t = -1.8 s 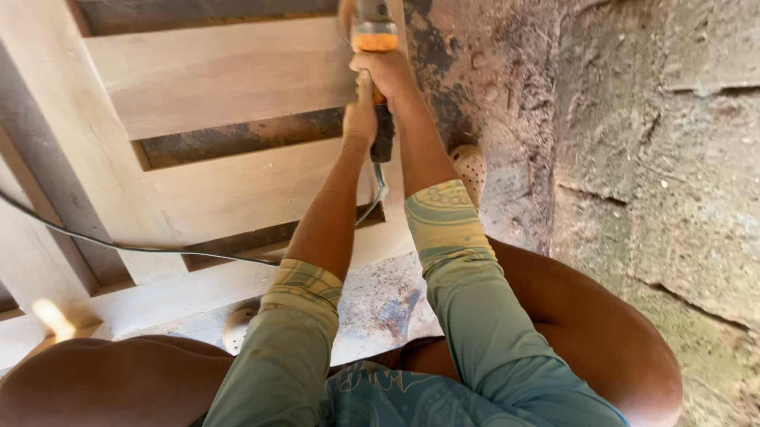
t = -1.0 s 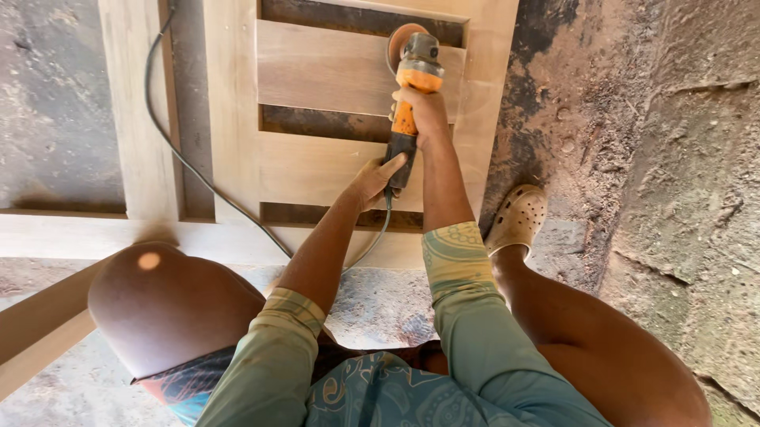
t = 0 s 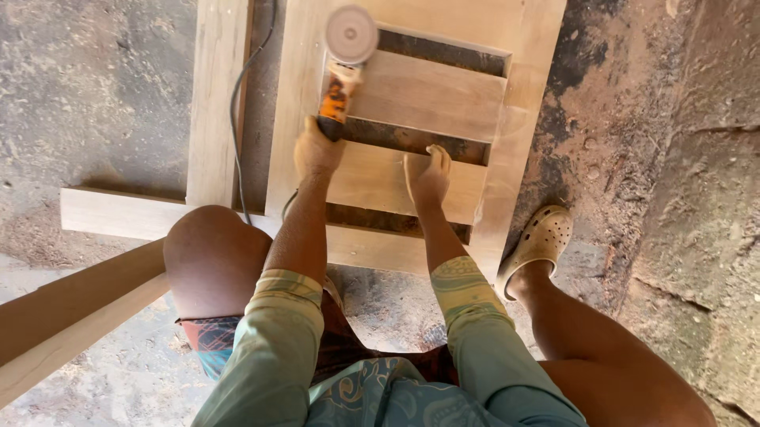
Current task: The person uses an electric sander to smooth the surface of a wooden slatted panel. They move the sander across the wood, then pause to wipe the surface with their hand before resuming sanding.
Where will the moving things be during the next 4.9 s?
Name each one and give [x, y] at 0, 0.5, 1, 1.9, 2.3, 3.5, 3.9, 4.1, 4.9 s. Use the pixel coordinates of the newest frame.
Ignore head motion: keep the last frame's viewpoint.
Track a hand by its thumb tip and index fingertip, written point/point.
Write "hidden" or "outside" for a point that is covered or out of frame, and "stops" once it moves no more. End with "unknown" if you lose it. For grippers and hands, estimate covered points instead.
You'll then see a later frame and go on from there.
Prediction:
orange and black corded electric disc sander: [340, 85] [318, 103] [366, 203] stops
left hand: [341, 138]/[319, 123] [319, 135]/[289, 131] [372, 169]/[357, 149] [411, 200]/[402, 163] [402, 191]/[381, 148] [338, 257]/[308, 230] [336, 253]/[312, 220] [388, 249]/[367, 221] [408, 263]/[382, 231]
right hand: [406, 156]/[429, 146] [402, 178]/[436, 155] [401, 181]/[436, 162] [409, 201]/[444, 180] [422, 217]/[430, 192] [420, 251]/[418, 224] [432, 255]/[432, 227] [430, 256]/[428, 226] [431, 259]/[426, 229]

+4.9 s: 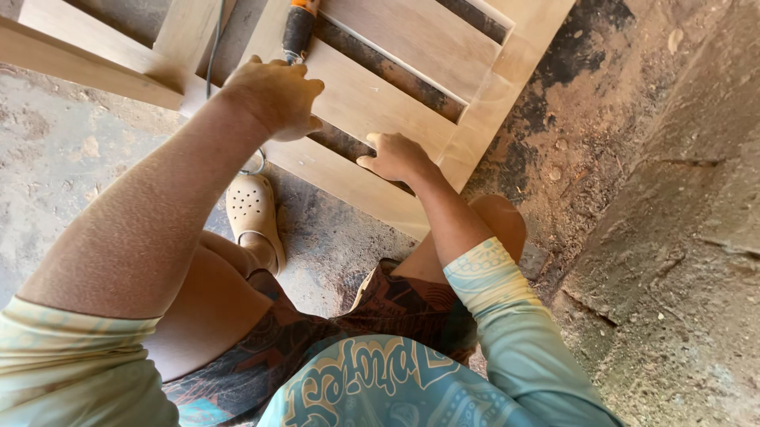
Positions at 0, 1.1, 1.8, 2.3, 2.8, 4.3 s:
orange and black corded electric disc sander: [302, 17] [302, 17] [302, 17] [302, 17] [302, 17] outside
left hand: [325, 127]/[313, 91] [285, 74]/[260, 53] [234, 89]/[227, 46] [294, 18]/outside outside [308, 29]/outside
right hand: [361, 163]/[368, 139] [342, 157]/[348, 132] [349, 166]/[359, 142] [390, 171]/[404, 154] [390, 166]/[414, 157] [406, 173]/[428, 159]

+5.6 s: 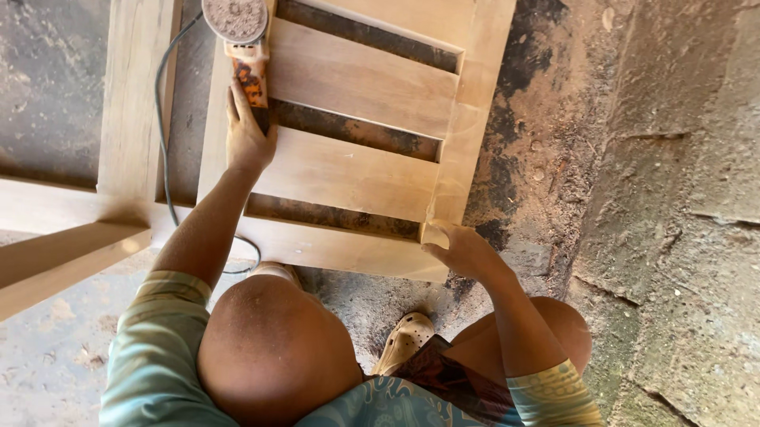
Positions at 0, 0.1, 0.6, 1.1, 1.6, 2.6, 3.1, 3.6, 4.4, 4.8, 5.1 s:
orange and black corded electric disc sander: [248, 74] [249, 77] [249, 78] [247, 83] [253, 107] [246, 113] [246, 110] [249, 101] [246, 85] [245, 80] [247, 73]
left hand: [273, 119]/[229, 80] [274, 119]/[229, 81] [274, 119]/[228, 82] [268, 131]/[224, 83] [262, 139]/[227, 95] [250, 141]/[235, 104] [249, 140]/[228, 99] [253, 138]/[230, 96] [257, 138]/[229, 92] [260, 133]/[228, 88] [265, 130]/[231, 83]
right hand: [425, 248]/[436, 223] [425, 247]/[436, 222] [424, 246]/[435, 221] [425, 246]/[434, 222] [430, 221]/[450, 241] [393, 235]/[433, 217] [397, 212]/[438, 190] [427, 141]/[446, 143] unknown

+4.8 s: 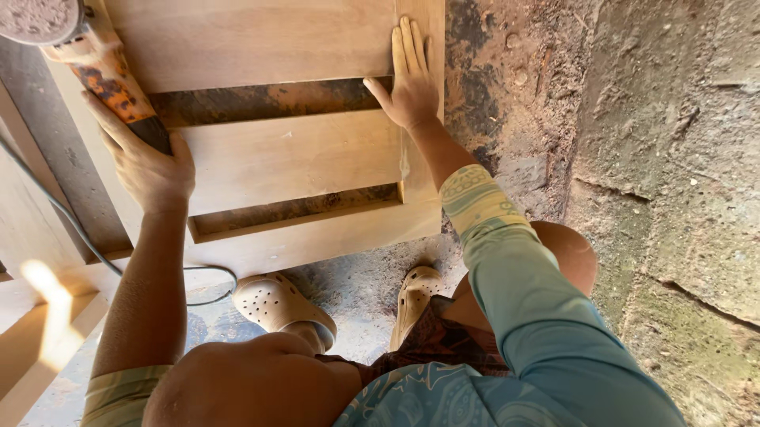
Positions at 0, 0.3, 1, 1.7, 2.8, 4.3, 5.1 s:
orange and black corded electric disc sander: [107, 83] [104, 73] [101, 74] [107, 78] [107, 78] [107, 84] [215, 171]
left hand: [164, 146]/[85, 109] [167, 142]/[84, 103] [169, 139]/[77, 96] [172, 137]/[76, 96] [175, 136]/[77, 95] [169, 140]/[78, 98] [262, 237]/[215, 208]
right hand: [367, 79]/[401, 29] [370, 75]/[402, 27] [368, 76]/[399, 28] [370, 74]/[398, 27] [370, 76]/[397, 27] [368, 75]/[396, 29] [301, 200]/[298, 194]

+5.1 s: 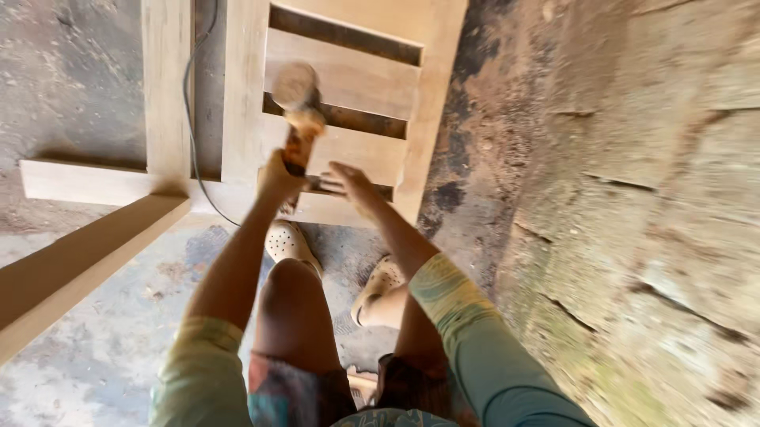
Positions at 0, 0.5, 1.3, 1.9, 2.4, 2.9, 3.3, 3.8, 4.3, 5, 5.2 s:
orange and black corded electric disc sander: [300, 136] [489, 259] hidden hidden hidden hidden hidden hidden hidden hidden hidden
left hand: [311, 178]/[292, 156] [382, 286]/[353, 223] unknown
right hand: [338, 166]/[333, 166] [476, 254]/[471, 229] unknown

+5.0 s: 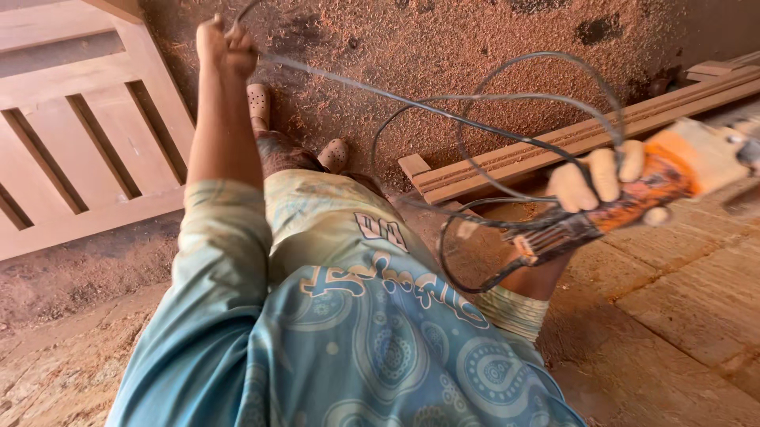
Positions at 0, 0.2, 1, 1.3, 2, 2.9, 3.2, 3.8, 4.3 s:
orange and black corded electric disc sander: [641, 190] [632, 179] [496, 100] [480, 121] [540, 40] outside outside outside outside
left hand: [215, 14]/[238, 14] [187, 30]/[209, 30] [423, 71]/[421, 66] outside outside outside outside outside [285, 16]/[287, 19]
right hand: [657, 217]/[624, 180] [654, 208]/[622, 163] [509, 113]/[478, 88] [495, 132]/[464, 113] [550, 49]/[525, 20] outside outside outside outside

